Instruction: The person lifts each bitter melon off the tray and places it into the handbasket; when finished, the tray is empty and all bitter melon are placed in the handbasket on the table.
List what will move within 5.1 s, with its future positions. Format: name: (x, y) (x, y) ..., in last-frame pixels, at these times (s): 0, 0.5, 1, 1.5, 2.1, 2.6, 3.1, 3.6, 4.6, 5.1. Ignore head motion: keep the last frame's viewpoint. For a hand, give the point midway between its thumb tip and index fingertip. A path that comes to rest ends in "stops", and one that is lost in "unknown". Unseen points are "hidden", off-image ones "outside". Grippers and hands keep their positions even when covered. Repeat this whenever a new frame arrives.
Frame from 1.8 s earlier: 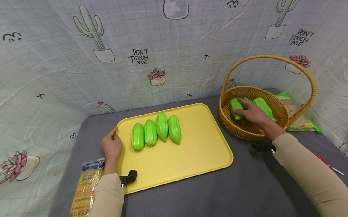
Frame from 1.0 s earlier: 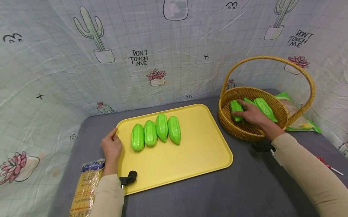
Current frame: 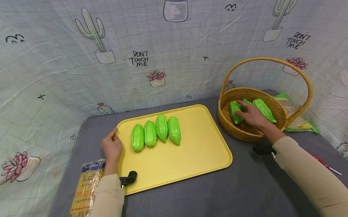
right hand: (234, 105) (237, 104) (231, 102) (220, 106) (207, 110) (198, 114) (187, 120) (179, 125) (174, 124) (172, 125)

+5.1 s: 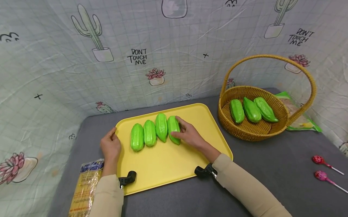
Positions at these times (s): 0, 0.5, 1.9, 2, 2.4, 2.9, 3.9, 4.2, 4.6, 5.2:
green bitter melon: (174, 130) (174, 129) (176, 127) (176, 126) (181, 125) (188, 121) (215, 109) (220, 109) (228, 107) (229, 108)
right hand: (172, 124) (172, 125) (174, 122) (175, 121) (180, 119) (187, 115) (216, 103) (222, 102) (230, 101) (230, 102)

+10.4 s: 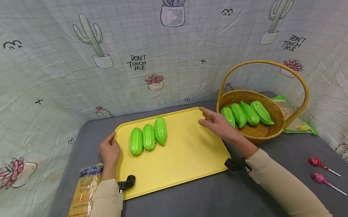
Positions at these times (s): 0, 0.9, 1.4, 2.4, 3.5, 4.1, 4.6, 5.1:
green bitter melon: (160, 131) (160, 131) (160, 131) (160, 131) (162, 129) (161, 128) (165, 127) (173, 125)
right hand: (199, 114) (173, 124) (162, 124) (157, 125) (160, 123) (159, 123) (163, 121) (171, 119)

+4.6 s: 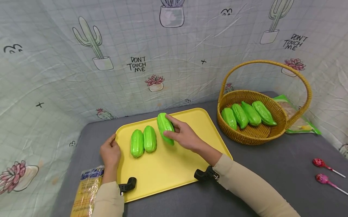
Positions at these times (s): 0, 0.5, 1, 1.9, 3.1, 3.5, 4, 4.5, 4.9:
green bitter melon: (166, 128) (173, 127) (191, 119) (226, 113) (254, 108) (255, 109) (255, 109) (252, 109) (249, 110)
right hand: (163, 123) (172, 120) (191, 113) (227, 105) (255, 99) (255, 100) (257, 100) stops

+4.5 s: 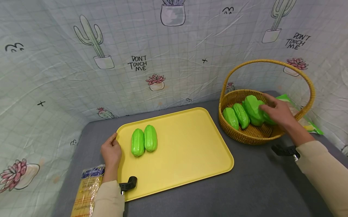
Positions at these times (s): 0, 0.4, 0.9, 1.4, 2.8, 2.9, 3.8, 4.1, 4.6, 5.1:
right hand: (261, 98) (262, 99) (260, 102) (249, 103) (197, 116) (194, 117) (167, 127) (161, 129) (156, 130) (151, 131)

